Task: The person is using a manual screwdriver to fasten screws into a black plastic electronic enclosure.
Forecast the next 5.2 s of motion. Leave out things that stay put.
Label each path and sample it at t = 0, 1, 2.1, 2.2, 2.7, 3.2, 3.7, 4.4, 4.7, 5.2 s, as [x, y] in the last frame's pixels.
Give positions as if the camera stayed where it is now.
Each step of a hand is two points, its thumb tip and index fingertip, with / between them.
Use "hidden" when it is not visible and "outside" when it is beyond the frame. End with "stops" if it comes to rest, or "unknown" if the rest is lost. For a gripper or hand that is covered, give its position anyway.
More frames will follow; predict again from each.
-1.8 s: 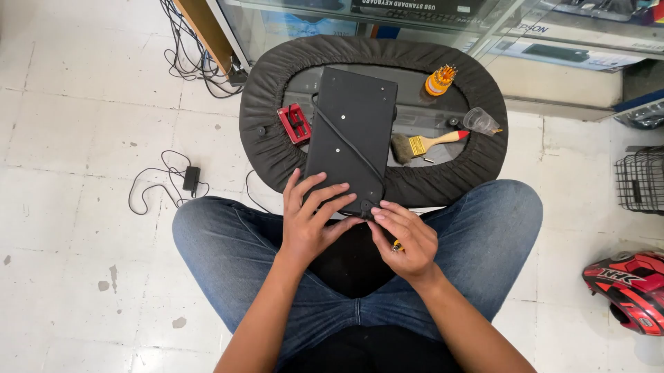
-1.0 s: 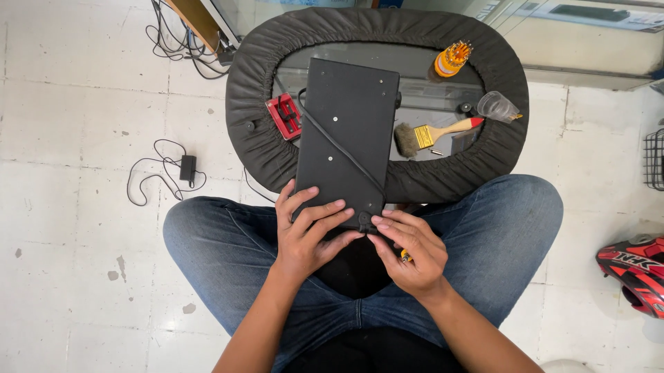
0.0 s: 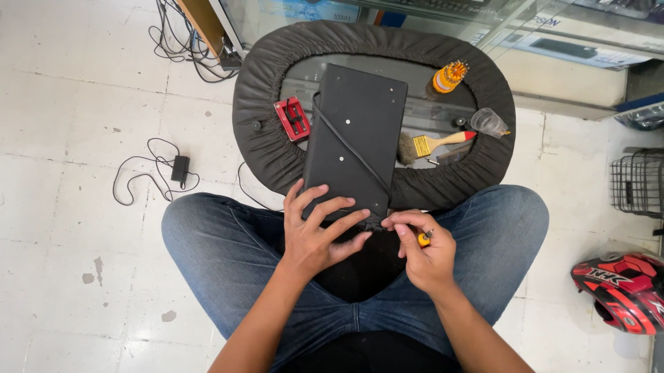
black box enclosure with cable: [354, 145] [343, 144] [338, 146] [339, 146] [345, 144] [354, 146] [355, 150] [356, 150] [359, 156] [347, 157]
red and yellow screwdriver: [423, 239] [401, 226] [395, 222] [396, 220] [397, 222] [398, 222] [408, 224] [420, 226] [426, 227] [412, 221]
left hand: [367, 228]/[367, 213] [371, 223]/[361, 207] [367, 225]/[356, 209] [369, 224]/[356, 209] [373, 222]/[360, 208] [370, 219]/[361, 208] [371, 219]/[360, 210] [373, 221]/[360, 211] [353, 223]/[324, 186] [328, 191]/[292, 150]
right hand: [401, 223]/[393, 221] [373, 214]/[367, 213] [370, 217]/[363, 213] [368, 217]/[368, 214] [366, 215]/[367, 211] [370, 217]/[373, 208] [373, 216]/[378, 214] [374, 217]/[378, 217] [406, 205]/[406, 194] [392, 206]/[386, 183]

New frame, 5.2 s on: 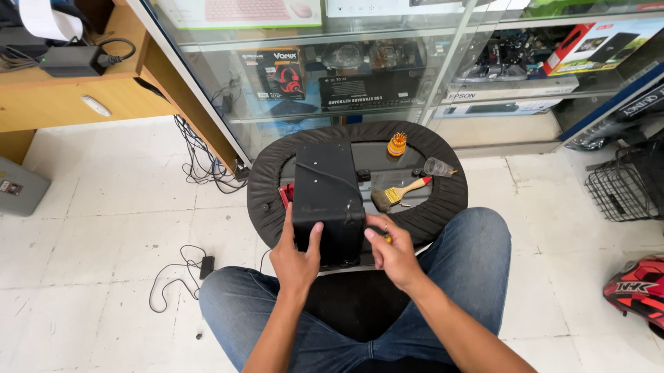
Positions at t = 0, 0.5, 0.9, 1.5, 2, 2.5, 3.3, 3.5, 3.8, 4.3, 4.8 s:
red and yellow screwdriver: [387, 239] [390, 201] [400, 185] hidden hidden hidden [382, 176] [383, 176] [371, 173] [367, 167] [361, 165]
left hand: [319, 227]/[289, 203] [324, 198]/[287, 181] [335, 185]/[354, 153] [331, 173]/[349, 147] [330, 178]/[345, 152] [331, 174]/[350, 150] [360, 189]/[354, 144] [361, 189]/[353, 145] [360, 187]/[350, 145] [359, 180]/[346, 143] [354, 176]/[343, 141]
right hand: [368, 230]/[361, 217] [368, 193]/[364, 182] [379, 178]/[372, 170] [370, 190]/[371, 187] [367, 192]/[369, 182] [366, 193]/[370, 188] [365, 170]/[358, 151] [361, 166]/[353, 159] [348, 156]/[344, 154] [341, 154]/[344, 139] [338, 156]/[337, 148]

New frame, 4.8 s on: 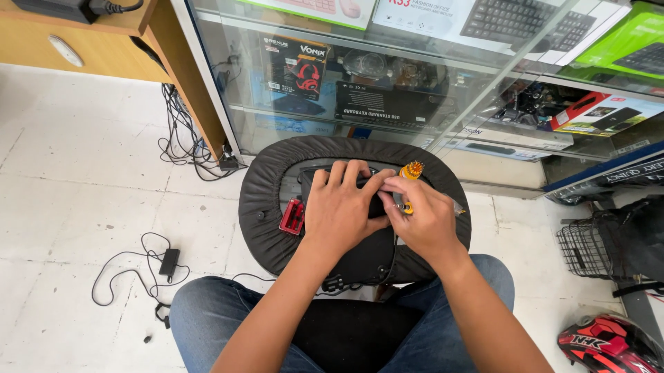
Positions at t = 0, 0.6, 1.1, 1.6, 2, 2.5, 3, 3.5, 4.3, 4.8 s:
red and yellow screwdriver: [408, 207] [407, 207] [408, 207] [417, 208] [436, 192] [421, 178] [409, 182] [404, 184] [401, 195] [400, 190]
left hand: [389, 213]/[386, 173] [391, 215]/[384, 174] [390, 216]/[381, 173] [382, 197]/[372, 169] [377, 193]/[377, 181] [374, 184]/[374, 175] [376, 184]/[375, 176] [375, 186]/[374, 175] stops
right hand: [380, 190]/[384, 182] [380, 185]/[386, 173] [380, 186]/[385, 174] [416, 215]/[416, 197] [430, 191]/[449, 172] [408, 184]/[435, 154] [400, 185]/[406, 163] [407, 187]/[406, 178] [402, 196]/[398, 192] [406, 191]/[403, 188]

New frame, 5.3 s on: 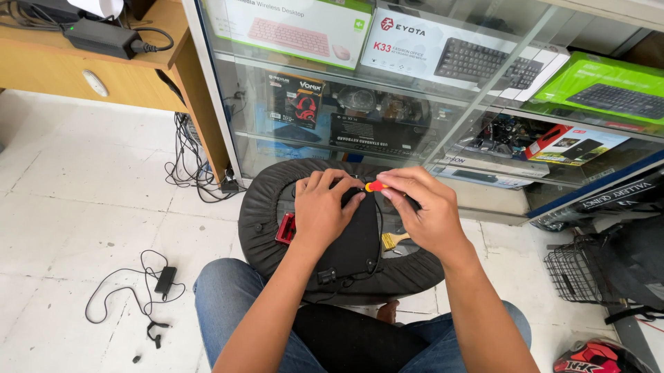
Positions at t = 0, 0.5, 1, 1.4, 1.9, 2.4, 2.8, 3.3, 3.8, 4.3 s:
red and yellow screwdriver: [378, 186] [378, 187] [378, 189] [380, 189] [385, 186] [385, 190] [383, 192] [383, 188] [377, 195] [384, 199]
right hand: [384, 187]/[377, 181] [383, 190]/[375, 183] [377, 189]/[367, 184] [375, 191]/[376, 187] [381, 185]/[387, 178] [381, 192]/[393, 185] [386, 196]/[397, 189] [387, 191]/[390, 182] [386, 201]/[374, 190] [395, 209]/[386, 197]

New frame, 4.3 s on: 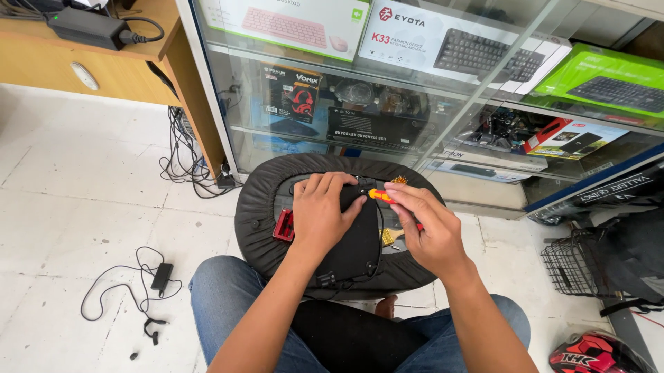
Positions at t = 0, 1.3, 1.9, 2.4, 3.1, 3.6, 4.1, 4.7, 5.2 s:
right hand: [395, 205]/[385, 193] [408, 196]/[410, 184] [407, 198]/[409, 186] [402, 196]/[401, 184] [400, 204]/[398, 193] [397, 213]/[401, 205] [395, 203]/[397, 192] [386, 205]/[383, 194] [382, 199]/[392, 191]

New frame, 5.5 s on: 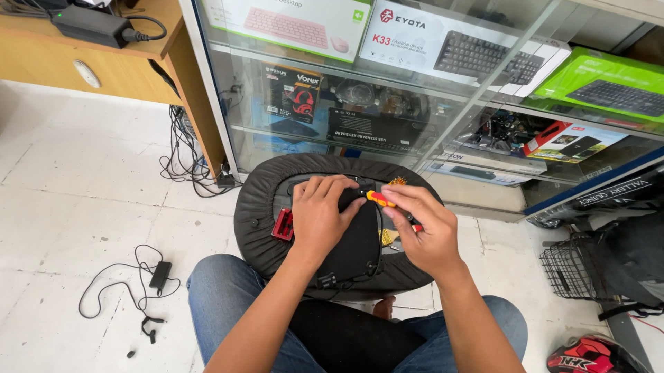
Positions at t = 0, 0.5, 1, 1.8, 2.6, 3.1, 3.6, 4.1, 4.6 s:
red and yellow screwdriver: [381, 199] [383, 200] [383, 196] [383, 201] [391, 211] [427, 207] [401, 209] [406, 244] [402, 253]
left hand: [360, 199]/[354, 184] [361, 202]/[353, 189] [356, 194]/[348, 180] [360, 202]/[351, 188] [363, 209]/[355, 195] [373, 242]/[366, 223] [372, 274]/[369, 252] [381, 275]/[378, 258] [379, 275]/[376, 264]
right hand: [387, 206]/[383, 192] [385, 205]/[389, 199] [386, 202]/[396, 197] [378, 200]/[392, 195] [385, 211]/[401, 207] [431, 203]/[444, 186] [398, 207]/[408, 181] [402, 246]/[413, 224] [399, 256]/[409, 239]

